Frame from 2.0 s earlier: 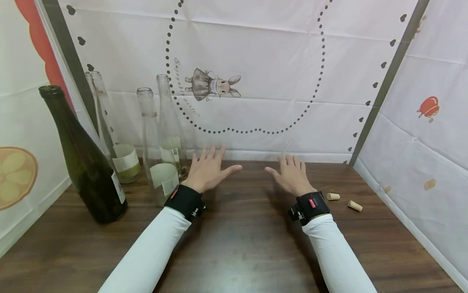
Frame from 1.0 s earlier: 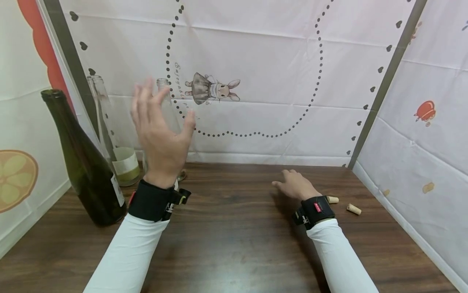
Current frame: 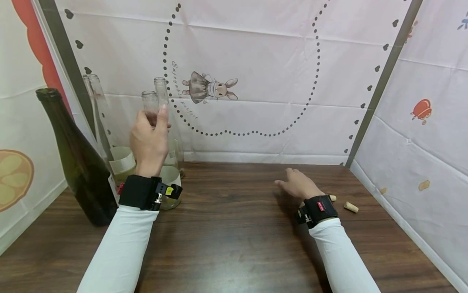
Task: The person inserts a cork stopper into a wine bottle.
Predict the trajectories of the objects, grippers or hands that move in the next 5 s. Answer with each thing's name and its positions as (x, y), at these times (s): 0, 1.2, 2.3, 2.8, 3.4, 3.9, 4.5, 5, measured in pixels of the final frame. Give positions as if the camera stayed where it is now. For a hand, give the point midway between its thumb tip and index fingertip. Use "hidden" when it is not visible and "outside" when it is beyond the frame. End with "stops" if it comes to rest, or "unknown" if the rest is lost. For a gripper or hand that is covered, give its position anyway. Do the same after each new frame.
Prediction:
clear glass wine bottle: (161, 153) (201, 157) (206, 157) (218, 164) (234, 174) (242, 182) stops
tan cork stopper: hidden hidden (270, 158) (270, 137) (270, 118) (269, 115) (267, 108) (261, 107)
left hand: (155, 112) (198, 119) (204, 125) (219, 130) (237, 141) (248, 149) stops
right hand: (272, 174) (293, 205) (261, 158) (260, 138) (261, 117) (260, 114) (258, 107) (253, 107)

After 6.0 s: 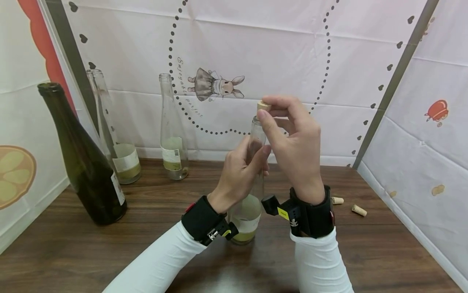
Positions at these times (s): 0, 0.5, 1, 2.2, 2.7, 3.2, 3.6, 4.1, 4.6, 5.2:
left hand: (257, 151) (257, 151) (257, 151) (257, 159) stops
right hand: (253, 109) (253, 112) (252, 113) (249, 114) (248, 118) (249, 119) (249, 120) (246, 116) (235, 134) (241, 157)

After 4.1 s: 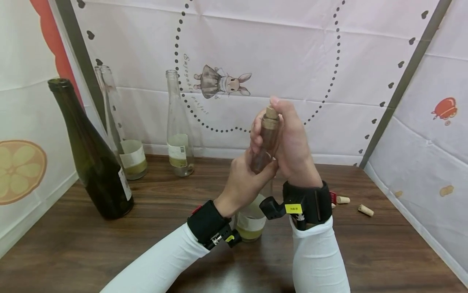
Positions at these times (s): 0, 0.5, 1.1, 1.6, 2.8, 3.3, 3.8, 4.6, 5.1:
clear glass wine bottle: (258, 182) (255, 183) (260, 184) (261, 181) (326, 153) (347, 152) (359, 150) (361, 150) (365, 151)
tan cork stopper: (271, 114) (269, 113) (276, 112) (274, 109) (351, 99) (380, 98) (389, 98) (393, 98) (402, 100)
left hand: (264, 161) (264, 159) (263, 161) (264, 157) (251, 189) (248, 196) (248, 200) unknown
right hand: (256, 115) (243, 133) (249, 157) (249, 152) (319, 126) (345, 121) (356, 121) (362, 118) (369, 121)

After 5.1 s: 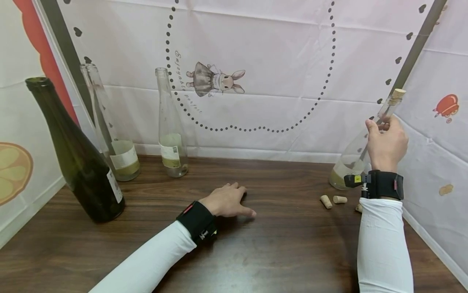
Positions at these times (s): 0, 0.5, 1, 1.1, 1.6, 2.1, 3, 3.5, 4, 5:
clear glass wine bottle: (169, 127) (169, 127) (169, 127) (169, 127) (169, 127) (169, 127) (169, 127) (169, 127) (170, 126) (180, 123)
left hand: (242, 200) (242, 201) (241, 201) (241, 201) (237, 187) (214, 143) (159, 115) (161, 120) (166, 122) (176, 118)
right hand: (364, 118) (361, 122) (362, 122) (362, 122) (370, 123) (376, 117) (344, 130) (331, 138) (328, 143) (316, 175)

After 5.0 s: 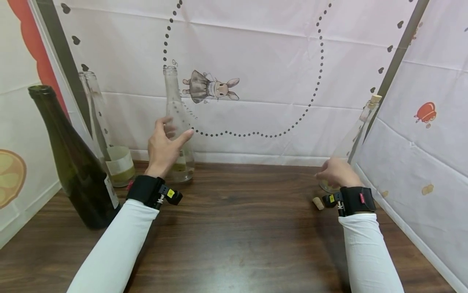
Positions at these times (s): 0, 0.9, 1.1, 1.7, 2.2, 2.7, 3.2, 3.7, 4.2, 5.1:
clear glass wine bottle: (177, 128) (203, 126) (209, 130) (227, 137) (236, 145) (241, 152) (246, 162) (250, 171) (253, 179) (254, 188)
left hand: (174, 124) (200, 124) (206, 127) (224, 137) (232, 146) (238, 154) (243, 164) (249, 174) (251, 182) (252, 189)
right hand: (308, 177) (305, 191) (305, 194) (305, 197) (304, 198) stops

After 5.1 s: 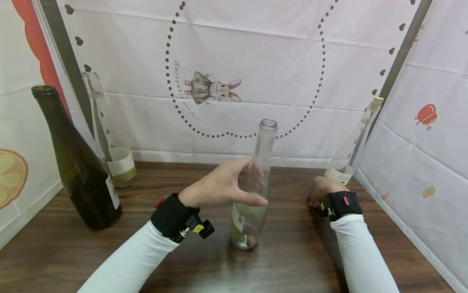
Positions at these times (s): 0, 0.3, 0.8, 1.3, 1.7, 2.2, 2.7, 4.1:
tan cork stopper: hidden hidden hidden hidden hidden (302, 170) (296, 154) (296, 118)
left hand: (254, 190) (255, 192) (256, 194) (258, 187) (258, 173) stops
right hand: (304, 203) (304, 203) (305, 203) (301, 195) (297, 183) (291, 167) (286, 149) (291, 113)

